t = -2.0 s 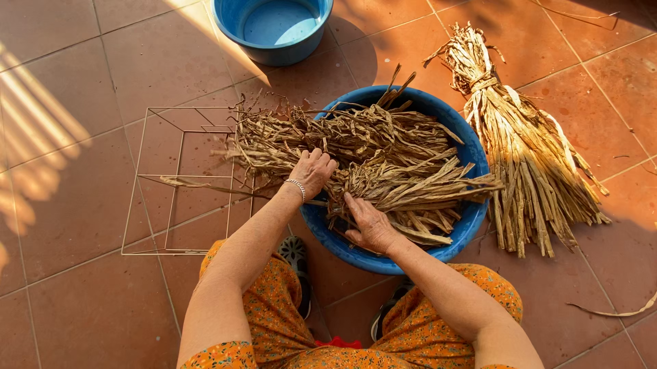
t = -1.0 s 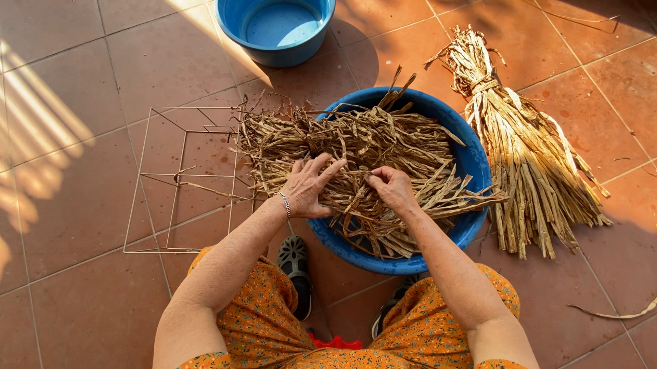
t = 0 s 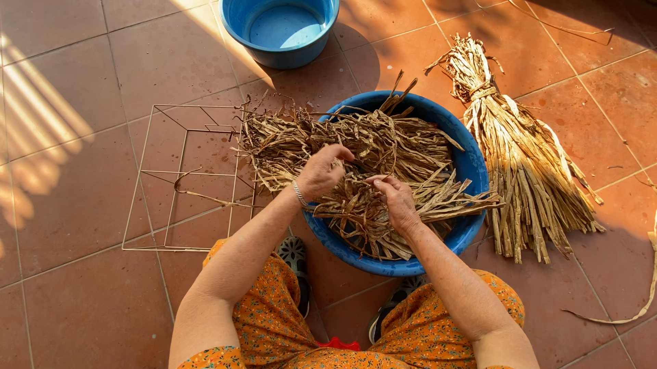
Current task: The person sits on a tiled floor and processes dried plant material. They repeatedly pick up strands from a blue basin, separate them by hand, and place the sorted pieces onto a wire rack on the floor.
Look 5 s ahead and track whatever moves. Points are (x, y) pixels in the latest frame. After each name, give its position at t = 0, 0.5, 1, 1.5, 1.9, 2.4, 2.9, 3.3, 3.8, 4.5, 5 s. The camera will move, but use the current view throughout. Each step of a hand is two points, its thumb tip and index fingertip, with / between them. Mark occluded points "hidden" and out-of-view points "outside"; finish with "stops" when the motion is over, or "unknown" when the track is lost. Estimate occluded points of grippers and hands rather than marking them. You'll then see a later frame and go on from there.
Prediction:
rectangular wire frame: (194, 177) (194, 177) (194, 177) (194, 177) (194, 177) (194, 177) (194, 177) (194, 177) (183, 171) (127, 83) (473, 82)
loose bundle of dried stalks: (354, 174) (352, 175) (351, 175) (354, 177) (356, 172) (360, 178) (352, 177) (354, 166) (351, 170) (347, 170) (414, 171)
left hand: (344, 166)/(353, 155) (345, 177)/(343, 179) (322, 169)/(334, 151) (347, 189)/(347, 187) (346, 171)/(342, 158) (348, 162)/(339, 147) (284, 136)/(278, 120) (181, 224)/(147, 229) (208, 231)/(223, 230) (86, 193)/(91, 197) (362, 94)/(368, 99)
right hand: (376, 182)/(368, 181) (371, 189)/(369, 190) (365, 188)/(359, 186) (369, 178)/(373, 160) (344, 196)/(349, 177) (341, 194)/(351, 193) (366, 175)/(364, 170) (353, 213)/(336, 180) (355, 226)/(335, 207) (346, 200)/(349, 180) (617, 172)/(620, 160)

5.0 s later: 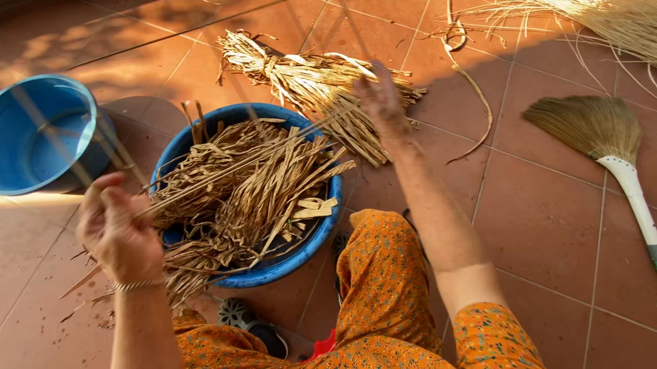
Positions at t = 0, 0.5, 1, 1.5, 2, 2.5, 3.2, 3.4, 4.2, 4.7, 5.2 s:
rectangular wire frame: (205, 97) (488, 145) (514, 187) (514, 179) stops
loose bundle of dried stalks: (231, 200) (213, 199) (231, 210) (230, 215) (221, 212) (231, 211) (228, 214) (222, 214) (221, 195) (226, 194) (217, 192)
left hand: (109, 190)/(125, 186) (302, 156)/(299, 144) (281, 237)/(243, 206) (238, 248)/(237, 225) (209, 262)/(215, 224) (249, 236)/(252, 216) (230, 279)/(223, 221) (216, 280)/(211, 225) (174, 217)/(181, 185) (195, 185)/(193, 175) (202, 198)/(199, 173)
right hand: (362, 80)/(374, 60) (532, 191)/(521, 190) (541, 230)/(554, 228) (325, 180)/(300, 143) (290, 242)/(274, 204) (303, 237)/(286, 209) (300, 209)/(290, 178) (295, 245)/(274, 197) (310, 169)/(296, 150) (289, 184)/(292, 165) (302, 173)/(298, 162)

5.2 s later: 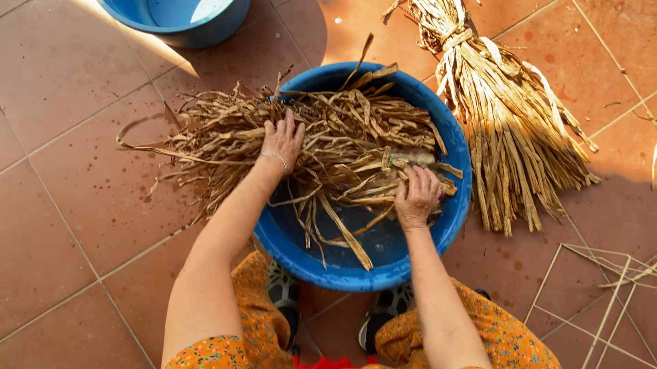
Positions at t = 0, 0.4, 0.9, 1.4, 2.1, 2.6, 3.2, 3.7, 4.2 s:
loose bundle of dried stalks: (308, 149) (312, 150) (318, 176) (319, 214) stops
small bunch of dried strands: hidden hidden hidden (418, 229) (475, 230) (480, 222) (485, 232) (467, 223) (438, 245)
left hand: (291, 147)/(302, 119) (328, 186)/(346, 161) (365, 201)/(362, 200) (422, 215)/(423, 209) (455, 235)/(446, 233) (395, 250)/(388, 251) (321, 239)/(319, 240) (363, 216)/(361, 213) (396, 201)/(396, 200)
right hand: (400, 184)/(405, 170) (377, 211)/(383, 206) (392, 208)/(395, 194) (440, 216)/(410, 212) (581, 204)/(553, 217) (609, 185)/(590, 188) outside (565, 188)/(530, 183) (443, 190)/(434, 189)

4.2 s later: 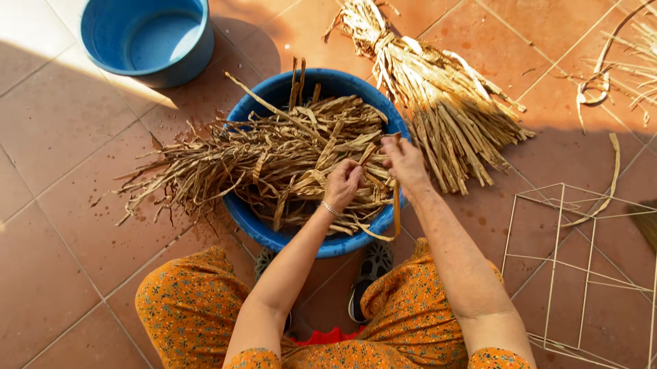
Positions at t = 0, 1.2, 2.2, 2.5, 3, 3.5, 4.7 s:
loose bundle of dried stalks: (277, 159) (277, 159) (291, 173) (286, 172) (285, 162) (287, 152) (284, 169)
small bunch of dried strands: (396, 190) (451, 165) (499, 161) (501, 150) (486, 148) (474, 138) (396, 175)
left hand: (360, 169)/(360, 169) (370, 197)/(366, 203) (312, 217)/(314, 207) (279, 224)/(262, 183) (263, 154)/(266, 143) (272, 161)/(277, 141) (328, 145)/(331, 146)
right hand: (389, 140)/(382, 143) (541, 108)/(529, 113) (597, 129)/(584, 132) (600, 132)/(586, 135) (590, 127)/(573, 132) (565, 113)/(538, 114) (382, 120)/(369, 128)

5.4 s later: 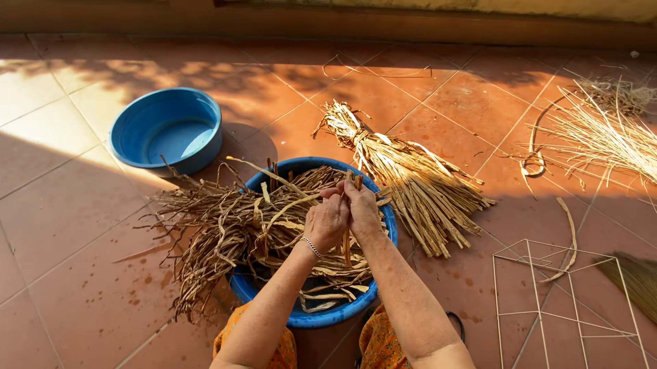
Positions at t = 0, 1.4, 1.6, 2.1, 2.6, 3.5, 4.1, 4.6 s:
small bunch of dried strands: (348, 220) (442, 242) (442, 247) (446, 240) (407, 199) (370, 215) (408, 201) (431, 212)
left hand: (344, 200)/(339, 208) (330, 284)/(327, 284) (322, 286)/(320, 285) (306, 289)/(306, 289) (315, 281)/(322, 272) (356, 189)/(363, 192) (400, 212)/(394, 217) (378, 254)/(373, 259)
right hand: (348, 178)/(339, 183) (516, 208)/(507, 209) (522, 212)/(518, 213) (545, 202)/(537, 204) (445, 172)/(433, 167) (359, 188)/(351, 184) (423, 171)/(412, 177) (484, 178)/(475, 179)

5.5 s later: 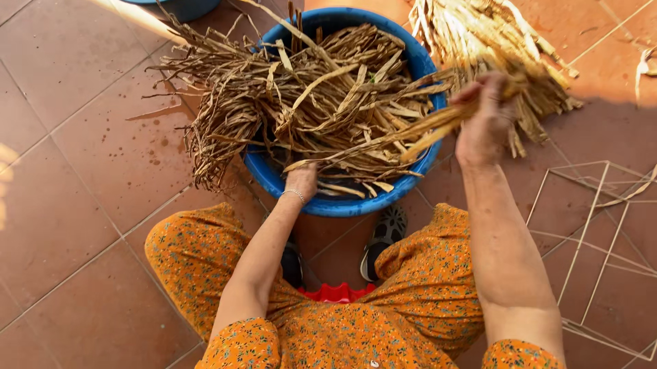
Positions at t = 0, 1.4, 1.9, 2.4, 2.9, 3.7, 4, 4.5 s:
small bunch of dried strands: (436, 123) (478, 102) (452, 114) (393, 132) (397, 128) (415, 118) (438, 104) (461, 114)
left hand: (311, 177)/(314, 164) (343, 163)/(347, 159) (329, 157)/(330, 160) (339, 150)/(343, 140) (358, 160)/(364, 152) (406, 102)/(408, 113) (423, 123)/(418, 133) (397, 163)/(392, 172)
right hand: (502, 76)/(480, 82) (552, 54)/(532, 49) (470, 54)/(455, 62) (395, 79)/(382, 80) (381, 91)/(382, 93) (426, 66)/(406, 80) (483, 51)/(469, 58) (547, 57)/(530, 61)

